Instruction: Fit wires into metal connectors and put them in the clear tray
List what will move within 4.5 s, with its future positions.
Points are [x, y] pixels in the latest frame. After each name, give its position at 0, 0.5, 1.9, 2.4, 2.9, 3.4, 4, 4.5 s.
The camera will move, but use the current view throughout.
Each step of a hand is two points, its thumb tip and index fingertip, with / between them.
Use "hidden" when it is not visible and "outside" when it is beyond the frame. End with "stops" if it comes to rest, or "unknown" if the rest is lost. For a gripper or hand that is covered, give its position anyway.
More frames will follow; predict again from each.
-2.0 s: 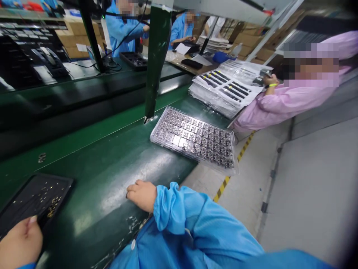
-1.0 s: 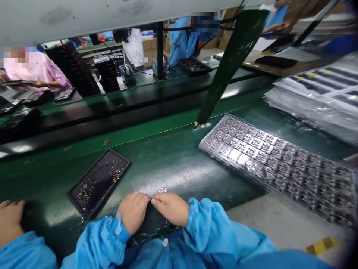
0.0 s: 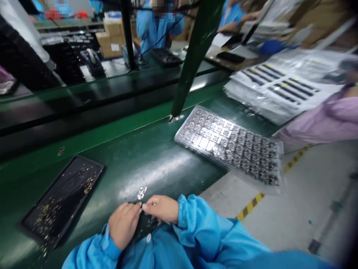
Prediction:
cream pointed stick tool: hidden [164, 219] [161, 201] [148, 192] [147, 194] [146, 194] [145, 195] hidden
left hand: [139, 210]/[142, 205] [138, 212]/[140, 206] [139, 202]/[141, 201] [137, 204]/[138, 204] stops
right hand: [142, 211]/[146, 212] [140, 205]/[144, 207] [153, 181]/[153, 185] [153, 185]/[151, 181] [151, 188]/[148, 183] [150, 188]/[147, 184] [148, 191]/[145, 186] [138, 192]/[137, 195]

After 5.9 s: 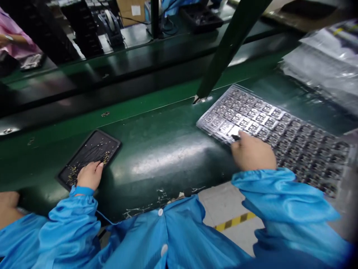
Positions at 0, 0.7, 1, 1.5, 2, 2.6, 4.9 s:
cream pointed stick tool: hidden hidden hidden [172, 202] [170, 175] [166, 173] hidden
small metal connector: [236, 137] [154, 180] [150, 172] [157, 175] [160, 174] [159, 174] [111, 119]
thin black wire: hidden hidden [124, 171] [154, 183] hidden hidden hidden
left hand: [101, 165]/[101, 163] [102, 165]/[104, 165] [119, 175]/[122, 173] [152, 184]/[154, 181] [153, 178]/[155, 177] [154, 177]/[154, 178] [124, 169]/[125, 169]
right hand: [236, 142]/[236, 133] [161, 178]/[155, 178] [144, 170]/[143, 161] [156, 181]/[156, 187] [175, 162]/[172, 160] [170, 170]/[169, 165] [156, 183]/[155, 183]

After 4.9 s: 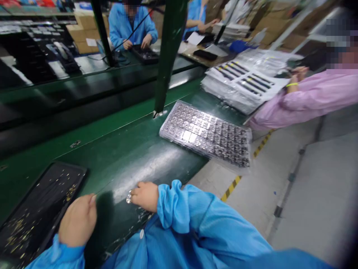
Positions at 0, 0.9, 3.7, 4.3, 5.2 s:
small metal connector: [129, 197] [138, 197] [63, 148] stops
small metal connector: hidden hidden hidden [143, 184] [135, 189]
left hand: [95, 199]/[96, 200] [127, 207]/[130, 202] unknown
right hand: [134, 203]/[133, 204] [132, 201]/[132, 209] [216, 150]/[217, 151] [152, 186]/[144, 184] [136, 195]/[134, 192]

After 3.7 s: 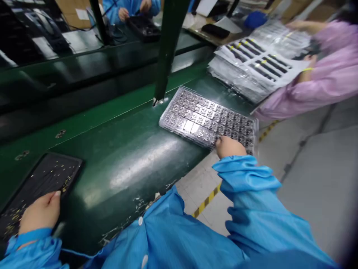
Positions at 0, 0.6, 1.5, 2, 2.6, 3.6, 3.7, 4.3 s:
cream pointed stick tool: hidden hidden hidden hidden [152, 200] [140, 177] [139, 177] [136, 178]
small metal connector: hidden [137, 177] [128, 183] [109, 189] [128, 184] [131, 182] stops
right hand: [217, 141]/[217, 142] [149, 178]/[141, 176] [132, 187]/[130, 183] [111, 185]/[110, 184] [136, 183]/[135, 188] [144, 167]/[142, 163] [144, 168]/[141, 163] [139, 172]/[138, 167]

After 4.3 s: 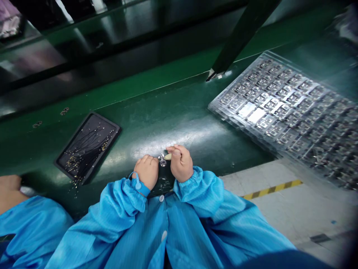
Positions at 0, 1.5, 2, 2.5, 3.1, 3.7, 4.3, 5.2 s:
cream pointed stick tool: [168, 157] [177, 156] hidden hidden hidden [179, 181] [185, 185] [176, 158]
small metal connector: [162, 160] [100, 80] stops
thin black wire: hidden hidden hidden hidden [120, 156] [143, 157] [166, 167] hidden
left hand: [156, 162]/[157, 164] [100, 144]/[96, 142] unknown
right hand: [173, 153]/[172, 146] [183, 137]/[179, 137] [308, 140]/[305, 138] unknown

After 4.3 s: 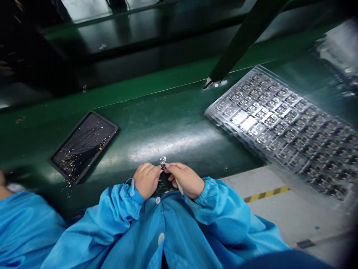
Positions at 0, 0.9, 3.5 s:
cream pointed stick tool: [180, 187] [172, 160] hidden
small metal connector: [163, 161] [163, 162] [89, 100]
left hand: [159, 172]/[161, 169] [157, 166]/[158, 166] [106, 148]/[104, 143]
right hand: [166, 164]/[164, 169] [179, 155]/[178, 150] outside

